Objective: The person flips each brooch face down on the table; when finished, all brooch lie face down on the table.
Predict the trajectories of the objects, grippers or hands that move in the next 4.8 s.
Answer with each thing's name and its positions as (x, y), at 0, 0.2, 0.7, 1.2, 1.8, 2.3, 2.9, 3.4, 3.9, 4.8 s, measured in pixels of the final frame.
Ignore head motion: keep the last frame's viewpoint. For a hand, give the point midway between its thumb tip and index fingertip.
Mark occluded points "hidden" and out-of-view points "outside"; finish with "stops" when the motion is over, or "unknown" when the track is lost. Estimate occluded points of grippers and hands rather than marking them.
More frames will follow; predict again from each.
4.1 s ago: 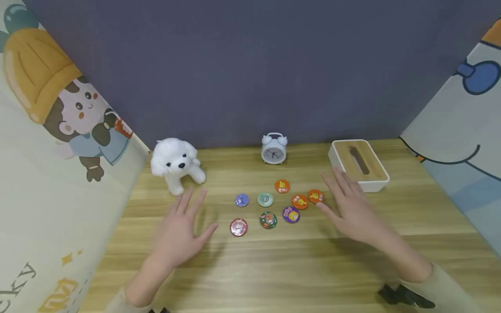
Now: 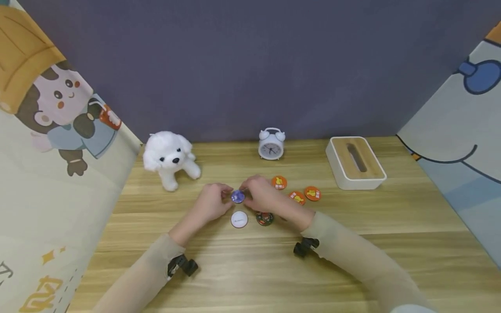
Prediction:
small blue round brooch: (238, 197) (237, 198) (237, 194) (236, 187) (239, 186) (239, 190) (238, 194) (238, 195) hidden hidden
pale green round brooch: (262, 196) (262, 196) (262, 196) (262, 196) (262, 196) (262, 196) (262, 196) (262, 196) (262, 197) (262, 182)
left hand: (235, 198) (237, 200) (238, 196) (234, 185) (237, 188) (238, 194) (238, 197) (238, 194) (257, 199) (259, 181)
right hand: (243, 197) (242, 200) (241, 198) (242, 190) (243, 183) (243, 193) (242, 197) (260, 187) (269, 201) (268, 184)

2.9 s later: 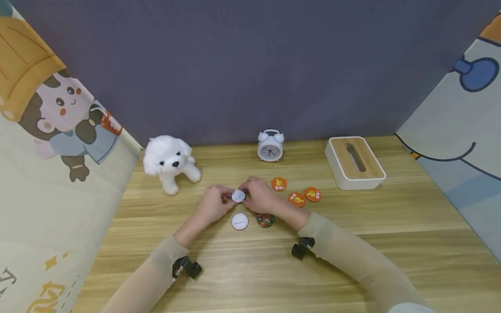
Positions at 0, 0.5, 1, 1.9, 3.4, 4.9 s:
pale green round brooch: hidden (262, 198) (262, 198) (261, 183) (260, 194) (263, 199)
left hand: (238, 199) (238, 196) (257, 201) (258, 183) (262, 198) (277, 185)
right hand: (242, 198) (259, 188) (269, 202) (267, 185) (265, 197) (286, 187)

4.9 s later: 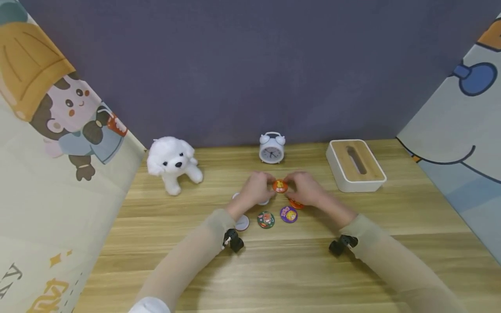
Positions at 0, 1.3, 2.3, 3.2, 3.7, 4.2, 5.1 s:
left hand: (278, 187) (280, 178) (282, 188) (282, 189) (274, 186) (266, 212) (266, 220)
right hand: (287, 189) (284, 179) (284, 188) (286, 189) (287, 192) (276, 213) (271, 220)

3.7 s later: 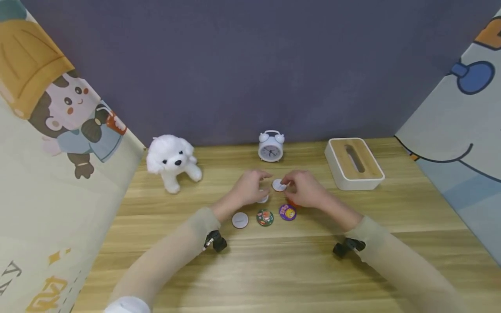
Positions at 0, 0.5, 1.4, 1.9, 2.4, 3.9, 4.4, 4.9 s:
dark green patterned brooch: (265, 217) (265, 217) (265, 215) (264, 200) (269, 191) (268, 207) stops
left hand: (273, 184) (265, 210) (266, 218) (263, 199) (268, 193) (269, 210) (269, 211) (282, 201)
right hand: (287, 190) (275, 211) (270, 218) (270, 205) (276, 189) (270, 210) (271, 211) (293, 200)

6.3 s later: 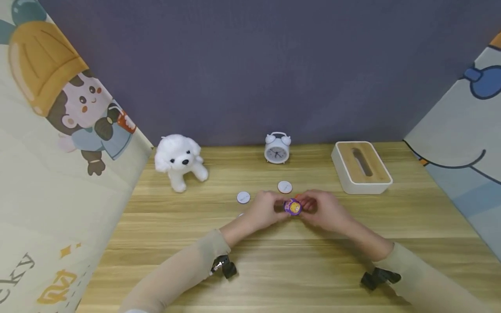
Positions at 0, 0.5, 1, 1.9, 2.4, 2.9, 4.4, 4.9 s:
purple and yellow brooch: (293, 207) (291, 198) (289, 192) (293, 204) (292, 211) (293, 216) stops
left hand: (295, 209) (290, 199) (287, 192) (295, 206) (296, 215) (296, 219) (300, 196) (299, 190)
right hand: (301, 211) (300, 204) (298, 199) (298, 207) (297, 215) (297, 219) (308, 199) (308, 191)

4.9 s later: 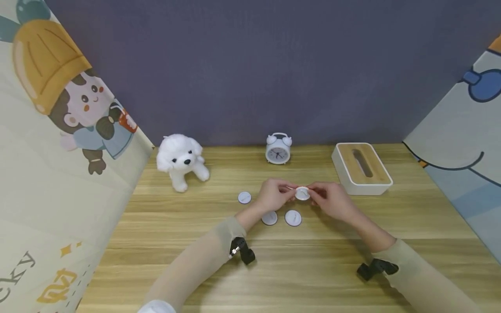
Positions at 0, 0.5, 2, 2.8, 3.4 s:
orange round brooch: (302, 193) (303, 196) hidden (304, 205) (304, 205)
orange round brooch: hidden hidden (318, 198) (319, 187) (321, 187)
left hand: (300, 191) (303, 197) (315, 198) (321, 186) (322, 189)
right hand: (310, 192) (308, 196) (327, 196) (327, 192) (328, 184)

